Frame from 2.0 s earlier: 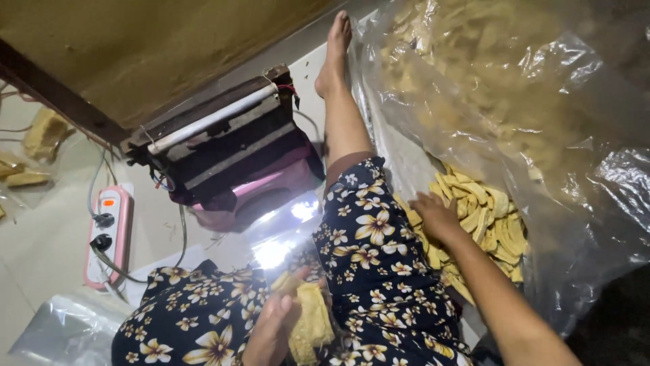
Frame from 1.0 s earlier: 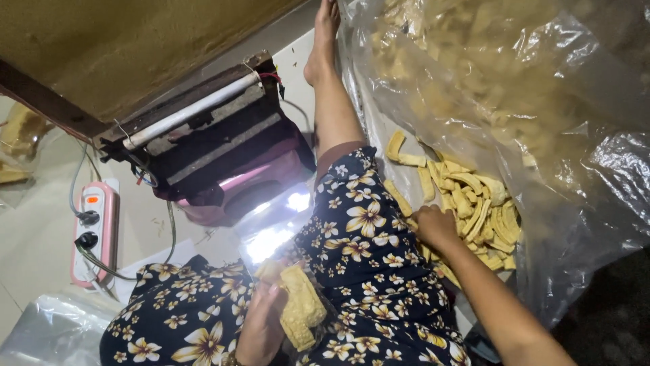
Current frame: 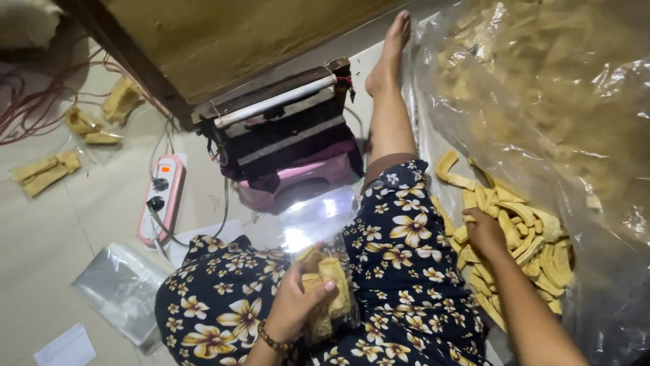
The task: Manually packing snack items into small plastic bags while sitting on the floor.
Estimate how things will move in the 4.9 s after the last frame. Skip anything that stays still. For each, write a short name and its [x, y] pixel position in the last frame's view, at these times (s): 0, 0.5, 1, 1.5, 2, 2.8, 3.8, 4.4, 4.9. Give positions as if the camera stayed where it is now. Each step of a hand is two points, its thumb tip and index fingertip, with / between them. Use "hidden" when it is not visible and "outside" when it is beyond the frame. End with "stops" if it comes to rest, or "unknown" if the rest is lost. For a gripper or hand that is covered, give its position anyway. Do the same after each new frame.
small clear snack bag: [325, 293] [349, 279] [348, 301] [338, 274] [337, 259] [329, 180] [316, 176] [315, 231] [321, 265]
small yellow snack piece: [469, 218] [414, 223] hidden hidden hidden hidden hidden hidden hidden
left hand: [334, 284]/[319, 242] [360, 303]/[349, 246] [337, 265]/[355, 252] [303, 277]/[329, 249] [303, 282]/[304, 284] [290, 181]/[288, 178] [271, 137]/[271, 139] [282, 219]/[283, 215] [270, 270]/[275, 267]
right hand: [471, 227]/[463, 215] [402, 232]/[388, 222] [357, 276]/[354, 279] [361, 247]/[350, 249] [367, 258]/[371, 266] [339, 152]/[331, 151] [324, 119]/[324, 119] [311, 198]/[306, 201] [344, 224]/[341, 235]

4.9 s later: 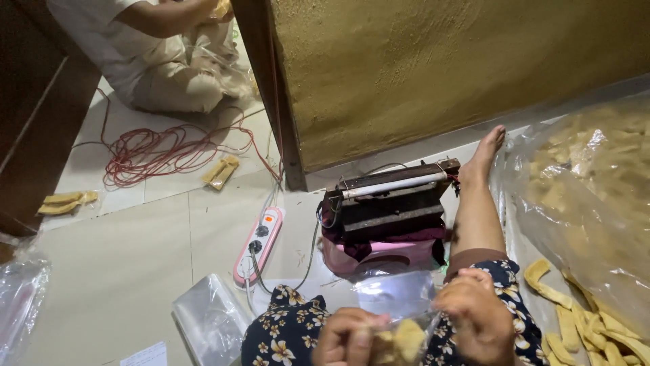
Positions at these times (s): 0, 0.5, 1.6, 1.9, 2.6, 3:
small clear snack bag: [401, 341] hidden [173, 183] stops
left hand: [365, 333]/[368, 331] [422, 350]/[421, 325] [318, 307]/[298, 283] [326, 322]/[310, 311] [380, 305]/[371, 285] outside/[413, 365]
right hand: [445, 307]/[437, 317] [470, 228]/[446, 235] [513, 133]/[515, 139] [508, 131]/[510, 138] [522, 131]/[516, 134] [537, 125]/[529, 126]

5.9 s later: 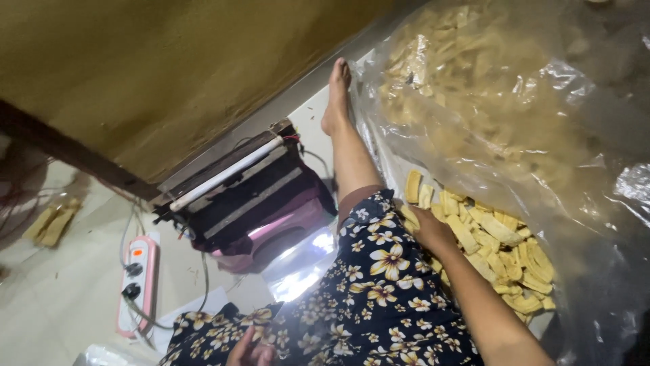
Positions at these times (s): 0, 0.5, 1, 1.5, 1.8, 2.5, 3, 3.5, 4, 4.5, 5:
small clear snack bag: [300, 338] [287, 346] [277, 349] [280, 348] [294, 338] [295, 330] [301, 359] [312, 358] [322, 333] [333, 339] [334, 345]
bunch of yellow snack strips: [410, 218] [371, 253] [312, 298] [323, 303] [322, 293] [289, 315] [301, 360] [312, 358] [321, 334] [331, 348] [333, 348]
small yellow snack piece: hidden hidden hidden hidden hidden hidden hidden hidden [422, 214] [334, 301] hidden
left hand: [268, 354]/[251, 330] [265, 334]/[274, 330] [265, 333]/[253, 302] [272, 319]/[263, 302] [282, 328]/[276, 306] [294, 340]/[286, 310] outside/[294, 311] outside/[294, 352] [332, 346]/[315, 297] [335, 359]/[326, 311] [338, 363]/[330, 312]
right hand: [342, 59]/[348, 63] [326, 83]/[336, 83] [324, 296]/[305, 280] [336, 299]/[321, 292] [330, 289]/[316, 275] [314, 324]/[304, 300] [321, 358]/[316, 357] [436, 246]/[431, 235] [419, 223]/[419, 211] [341, 304]/[333, 289] [339, 305]/[342, 303]

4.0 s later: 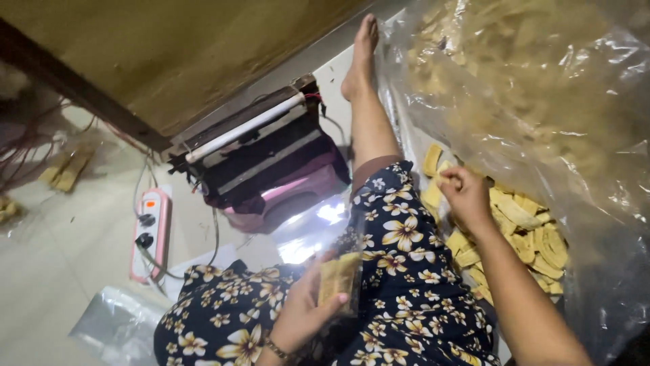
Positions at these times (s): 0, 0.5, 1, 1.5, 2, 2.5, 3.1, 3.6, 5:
small clear snack bag: [339, 282] [347, 289] [345, 296] [331, 293] [321, 280] [322, 284] [294, 187] [297, 182] hidden
bunch of yellow snack strips: [338, 283] [344, 297] [344, 298] [330, 294] [322, 279] [322, 285] [296, 193] [299, 187] hidden
small yellow snack piece: [445, 179] [354, 251] hidden hidden hidden hidden hidden hidden hidden
left hand: [349, 293]/[333, 249] [350, 306]/[343, 263] [353, 309]/[346, 265] [344, 295]/[328, 253] [325, 301]/[321, 299] [300, 290]/[304, 275] [247, 157]/[250, 161] [247, 154]/[249, 153] unknown
right hand: [442, 188]/[442, 177] [361, 254]/[354, 240] [358, 256]/[361, 255] [362, 256]/[351, 245] [365, 288]/[360, 287] [368, 263]/[362, 266] [297, 134]/[297, 135] [296, 129]/[296, 129] [361, 28]/[370, 36]

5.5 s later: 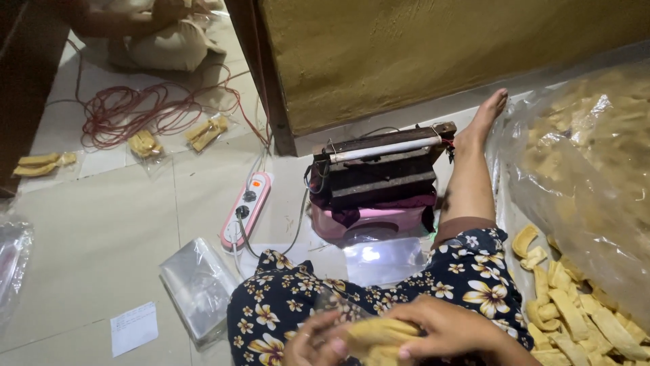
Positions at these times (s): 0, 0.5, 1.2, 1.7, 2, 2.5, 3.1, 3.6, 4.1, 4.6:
small clear snack bag: [374, 336] [177, 121] stops
small clear snack bag: hidden hidden [349, 274] [351, 290] [343, 299] [410, 321] [396, 325] [401, 336] [401, 315] [399, 337]
bunch of yellow snack strips: [378, 338] [175, 121] stops
bunch of yellow snack strips: hidden hidden [550, 293] [521, 257] [534, 264] [499, 316] [472, 302] [420, 323] [399, 301] [400, 333]
left hand: [339, 337]/[333, 313] [352, 261]/[350, 248] [343, 257]/[333, 233] [334, 269]/[333, 256] [330, 282]/[324, 251] [399, 296]/[414, 295] [391, 306]/[400, 291] [405, 319]/[412, 285] [392, 312]/[406, 279] [403, 318]/[391, 259]
right hand: [497, 99]/[499, 101] [504, 283]/[510, 268] [552, 307]/[571, 288] [523, 278]/[534, 249] [537, 279]/[550, 256] [508, 333]/[490, 288] [462, 299]/[448, 264] [400, 319]/[395, 281] [421, 324]/[421, 282] [427, 319]/[421, 311]

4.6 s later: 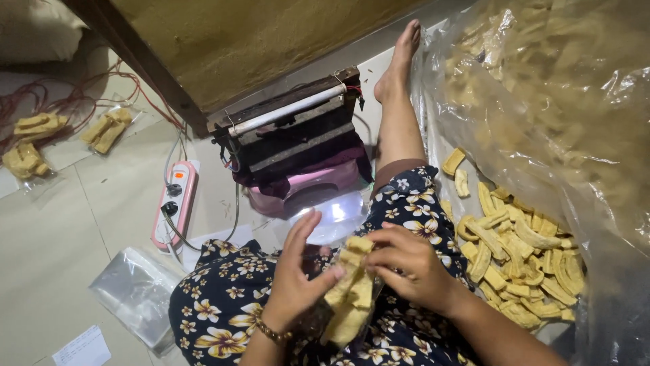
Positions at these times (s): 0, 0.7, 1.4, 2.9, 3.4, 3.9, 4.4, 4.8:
small clear snack bag: [348, 297] [349, 325] [366, 326] [369, 283] [355, 303] [359, 281] [350, 286] [335, 243]
bunch of yellow snack strips: [349, 293] [349, 320] [363, 325] [365, 286] [356, 308] [359, 281] [349, 286] [335, 241]
left hand: [348, 278]/[331, 223] [344, 320]/[359, 304] [362, 324]/[377, 300] [373, 301]/[363, 253] [351, 275]/[366, 259] [333, 285]/[337, 272] [314, 281]/[313, 274] [314, 261]/[315, 255]
right hand: [372, 272]/[365, 266] [369, 310]/[368, 299] [413, 279]/[413, 271] [398, 297]/[372, 247] [376, 282]/[369, 273] [395, 271]/[384, 268] [394, 265]/[390, 262] [373, 255]/[360, 250]

